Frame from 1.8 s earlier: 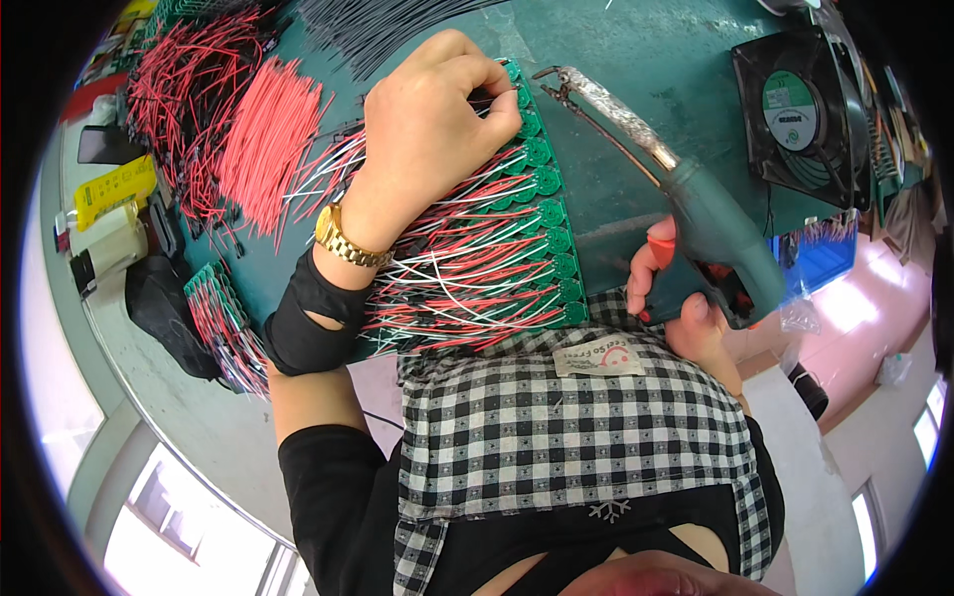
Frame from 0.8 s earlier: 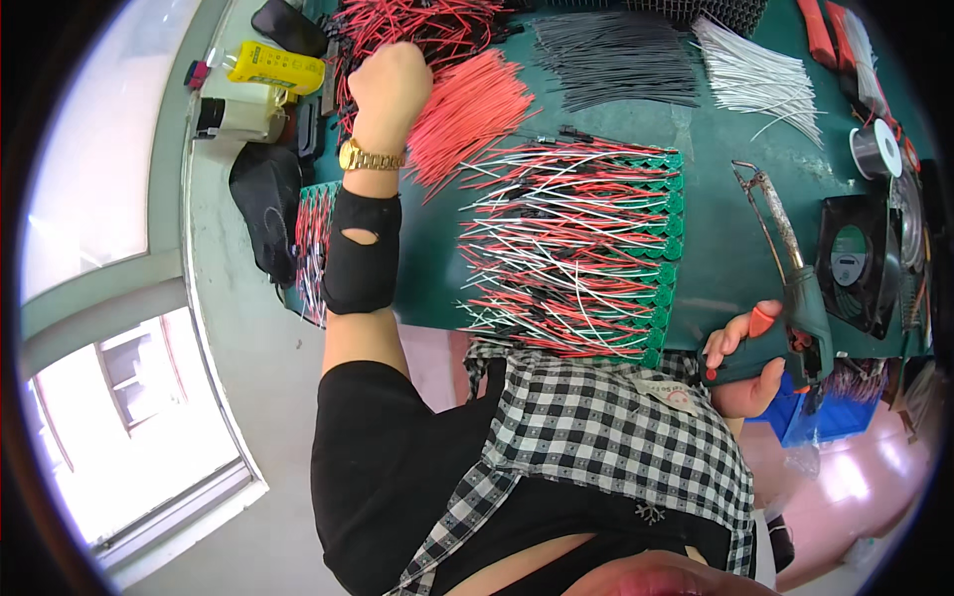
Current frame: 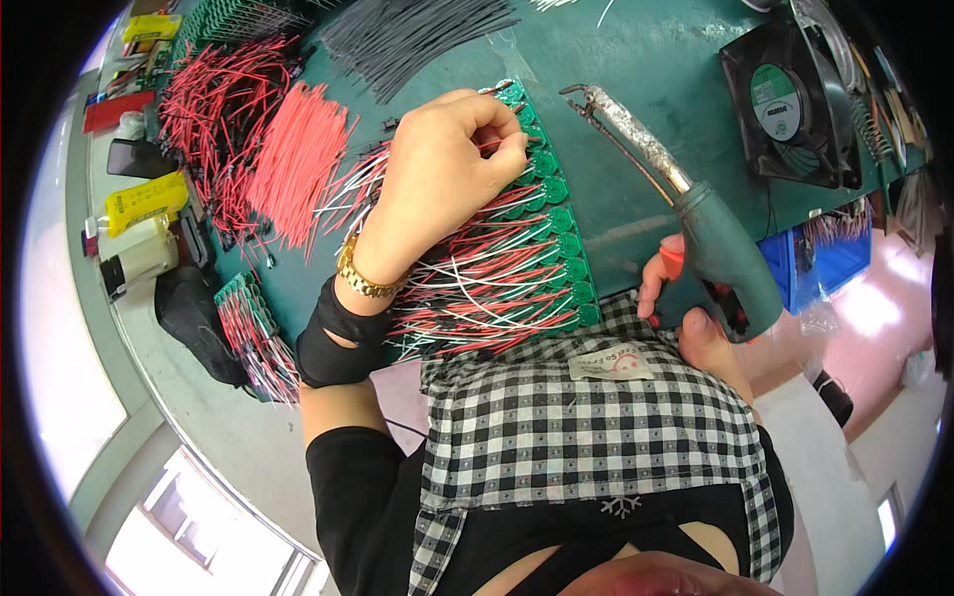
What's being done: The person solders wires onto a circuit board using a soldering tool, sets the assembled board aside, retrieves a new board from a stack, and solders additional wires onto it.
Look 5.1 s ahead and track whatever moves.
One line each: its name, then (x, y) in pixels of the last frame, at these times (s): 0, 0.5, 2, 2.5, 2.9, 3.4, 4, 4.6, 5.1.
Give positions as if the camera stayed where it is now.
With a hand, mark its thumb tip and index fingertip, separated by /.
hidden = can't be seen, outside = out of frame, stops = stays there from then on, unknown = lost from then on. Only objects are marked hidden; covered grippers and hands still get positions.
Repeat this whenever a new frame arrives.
green soldering gun: (705, 219) (672, 230) (667, 229) (663, 227) (667, 229) (659, 239) (678, 239) (675, 273) (682, 285)
right hand: (695, 321)/(666, 233) (661, 311)/(643, 249) (655, 314)/(636, 267) (657, 300)/(640, 267) (647, 308)/(635, 270) (637, 314)/(639, 279) (654, 310)/(639, 259) (658, 371)/(641, 277) (661, 392)/(647, 293)

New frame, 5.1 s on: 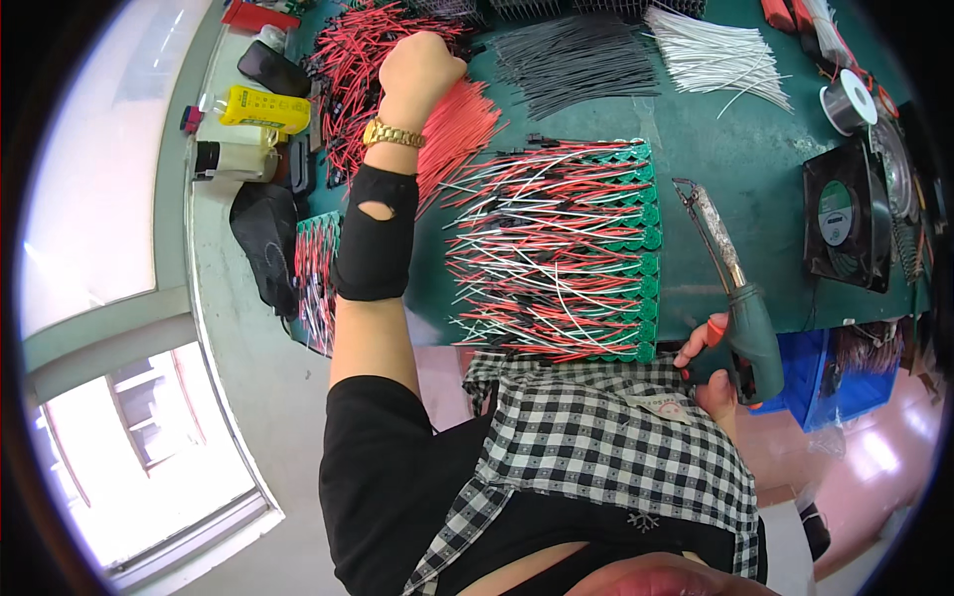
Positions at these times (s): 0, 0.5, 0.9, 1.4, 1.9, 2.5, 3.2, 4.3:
green soldering gun: (745, 305) (761, 300) (763, 296) (766, 303) (756, 298) (732, 295) (717, 314) (753, 307)
red and black connector wire: (465, 57) (586, 126) (656, 189) (683, 195) (666, 196) (648, 195) stops
left hand: (452, 61)/(438, 62) (548, 147)/(553, 141) (643, 198)/(640, 192) (683, 188)/(670, 179) (664, 197)/(660, 193) (646, 193)/(646, 190) (644, 197)/(643, 193) (654, 197)/(654, 194)
right hand: (717, 381)/(716, 313) (732, 367)/(734, 298) (730, 356)/(738, 295) (730, 358)/(739, 298) (731, 358)/(728, 300) (716, 347)/(709, 314) (687, 356)/(699, 319) (721, 347)/(726, 300)

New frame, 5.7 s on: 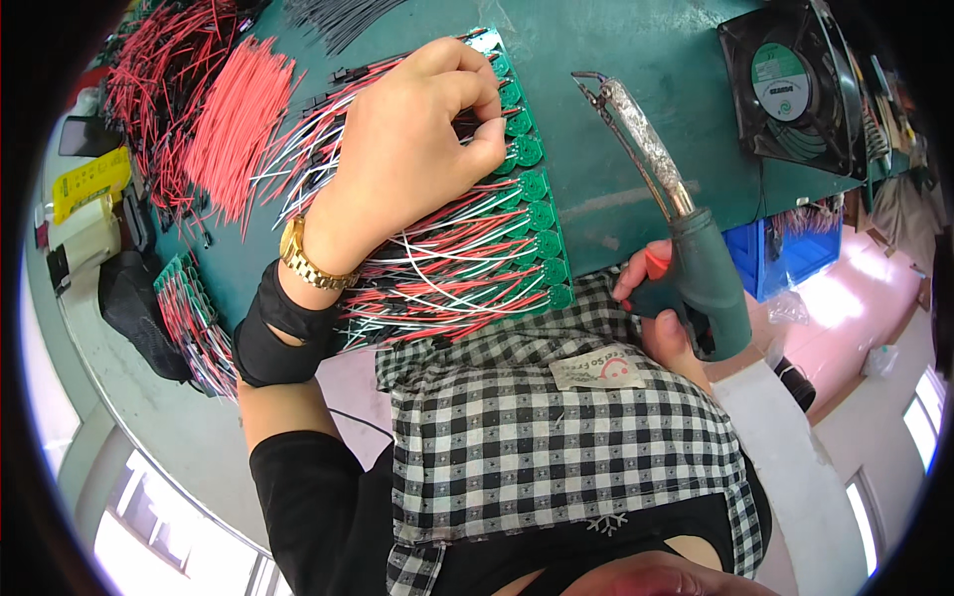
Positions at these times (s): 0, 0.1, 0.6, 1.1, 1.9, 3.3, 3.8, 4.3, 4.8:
green soldering gun: (696, 241) (692, 240) (720, 277) (752, 285) (759, 279) (665, 201) (640, 186) (678, 198) (649, 198)
green circuit board panel with wires: (462, 194) (462, 194) (412, 199) (422, 180) (421, 153) stops
left hand: (486, 120)/(477, 114) (482, 121)/(473, 116) (525, 366)/(573, 278) (507, 400)/(583, 338) unknown
right hand: (660, 316)/(650, 235) (658, 313)/(649, 231) (668, 374)/(675, 273) (698, 404)/(694, 302) (712, 390)/(699, 297) (639, 311)/(618, 221) (619, 292)/(606, 220) (639, 282)/(616, 218) (622, 288)/(606, 243)

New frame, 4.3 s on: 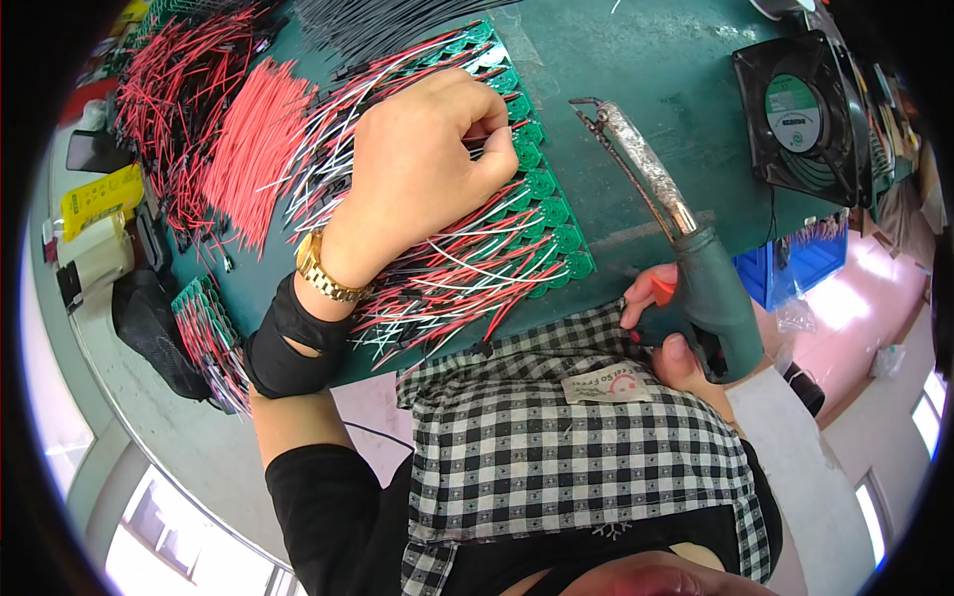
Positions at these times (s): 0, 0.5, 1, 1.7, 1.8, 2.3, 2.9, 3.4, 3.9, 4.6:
green soldering gun: (702, 261) (675, 256) (664, 254) (705, 298) (709, 295) (713, 342) (721, 350) (723, 354) (719, 363) (718, 360)
right hand: (665, 339)/(645, 275) (648, 339)/(635, 296) (633, 348)/(635, 289) (665, 363)/(654, 292) (669, 363)/(661, 294) (665, 418)/(650, 331) (678, 439)/(668, 347) (682, 444)/(673, 351) (674, 449)/(672, 359) (672, 439)/(668, 356)

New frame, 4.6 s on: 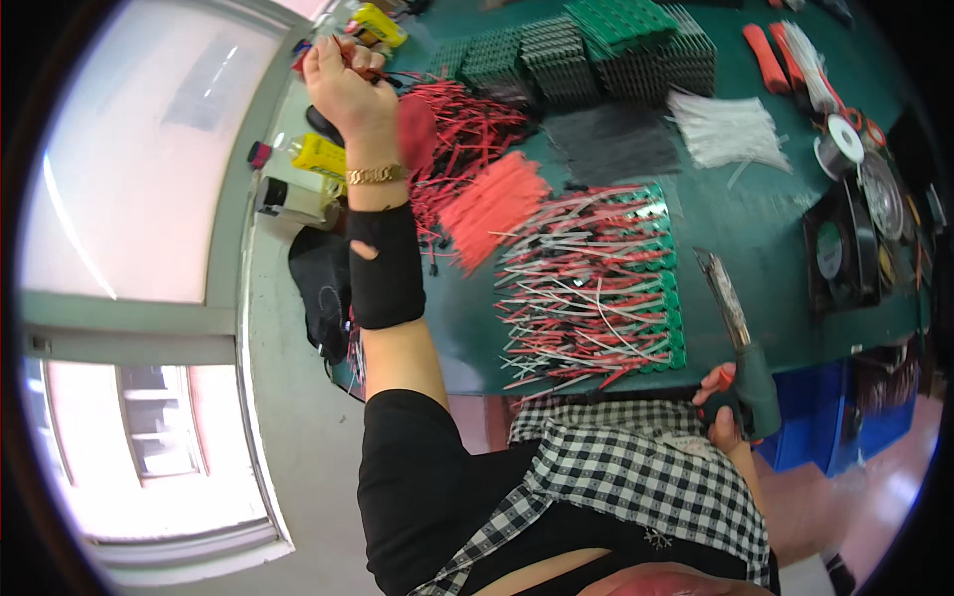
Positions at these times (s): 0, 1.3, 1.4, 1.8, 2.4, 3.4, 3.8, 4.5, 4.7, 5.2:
green soldering gun: (750, 362) (733, 338) (730, 337) (749, 341) (753, 339) (731, 346) (741, 342) (754, 346) (758, 347) (780, 357)
red and black connector wire: (371, 73) (664, 253) (663, 254) (664, 255) (669, 253) (666, 260) (660, 262) hidden hidden hidden
left hand: (325, 41)/(335, 43) (665, 254)/(667, 250) (666, 254)/(667, 251) (668, 254)/(668, 250) (667, 256)/(668, 252) (665, 257)/(667, 255) (662, 259)/(663, 258) (621, 281)/(621, 266) (618, 286)/(632, 268) (633, 274)/(640, 263)
right hand: (720, 410)/(723, 363) (713, 383)/(709, 357) (714, 381)/(712, 356) (723, 376)/(722, 346) (727, 381)/(731, 341) (708, 388)/(708, 362) (720, 379)/(721, 344) (734, 394)/(730, 349) (737, 394)/(736, 349) (756, 399)/(756, 357)

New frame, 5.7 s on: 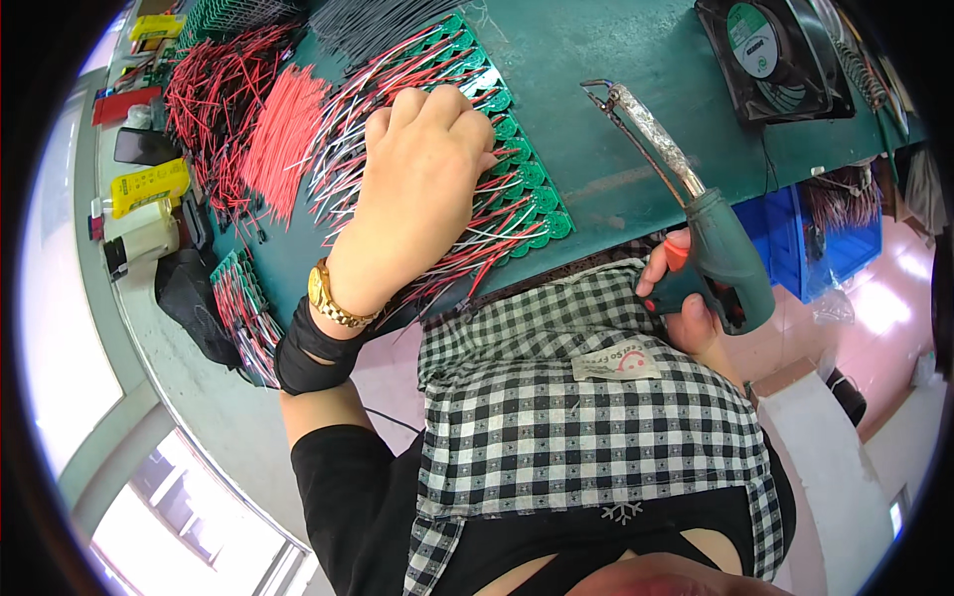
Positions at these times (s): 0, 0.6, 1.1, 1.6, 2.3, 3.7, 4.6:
green soldering gun: (713, 219) (677, 226) (651, 246) (681, 248) (663, 235) (655, 256) (692, 245)
left hand: (482, 158)/(481, 146) (483, 148)/(478, 146) (476, 155)/(470, 153) (471, 160)/(466, 158) (484, 161)/(484, 155) (445, 180)/(437, 180) (296, 110)/(297, 76)
right hand: (692, 307)/(669, 232) (655, 305)/(636, 239) (626, 322)/(629, 269) (635, 320)/(639, 250) (638, 309)/(627, 251) (621, 350)/(626, 263) (669, 330)/(659, 255)

